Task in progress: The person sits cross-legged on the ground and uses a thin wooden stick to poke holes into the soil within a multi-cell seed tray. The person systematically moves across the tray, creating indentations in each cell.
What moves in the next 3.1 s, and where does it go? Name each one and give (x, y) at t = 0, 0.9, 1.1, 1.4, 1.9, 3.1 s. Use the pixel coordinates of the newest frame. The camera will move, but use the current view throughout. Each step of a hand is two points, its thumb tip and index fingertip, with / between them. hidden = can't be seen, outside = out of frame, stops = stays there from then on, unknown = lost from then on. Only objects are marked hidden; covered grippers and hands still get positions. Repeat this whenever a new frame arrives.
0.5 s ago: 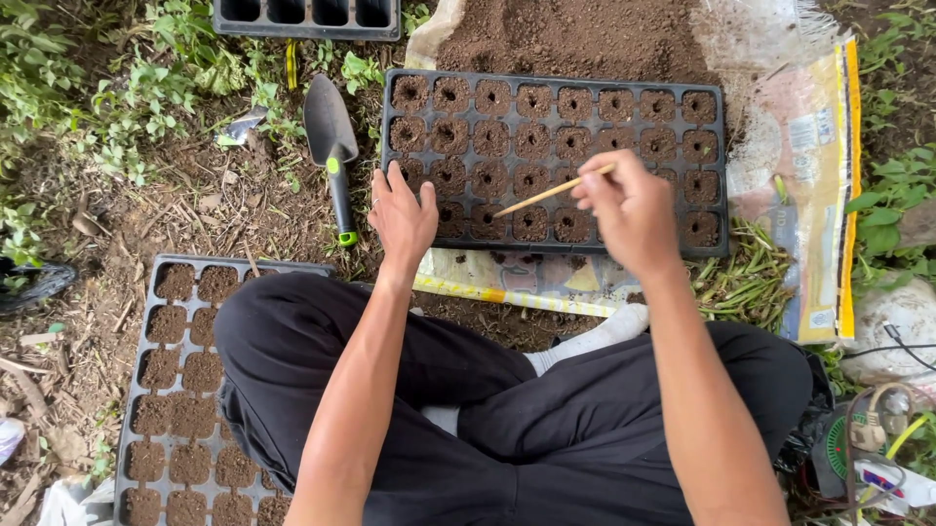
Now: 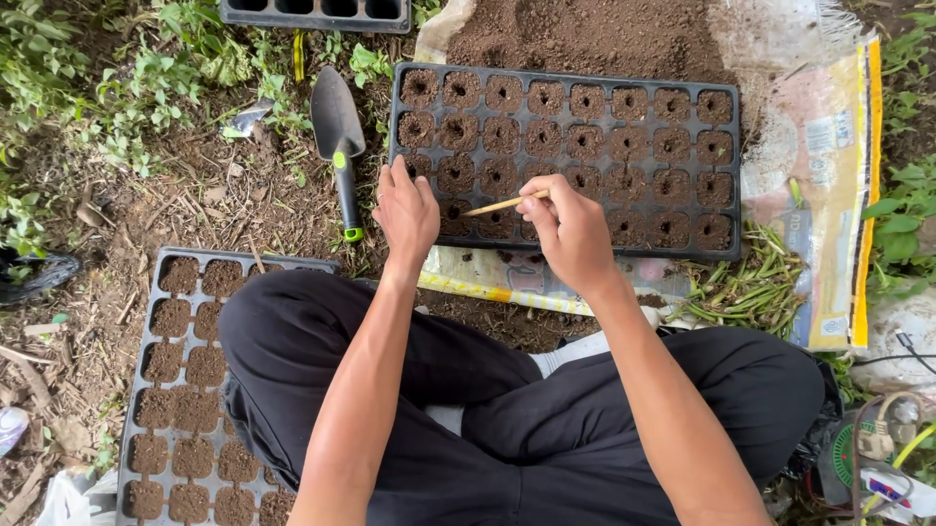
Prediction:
thin wooden stick: (512, 203) (471, 211) (462, 212) (547, 177) (520, 258) (524, 261)
right hand: (527, 197)/(524, 195) (480, 203)/(480, 208) (472, 199)/(472, 207) (576, 159)/(570, 163) (560, 260)/(560, 261) (744, 317)/(753, 275)

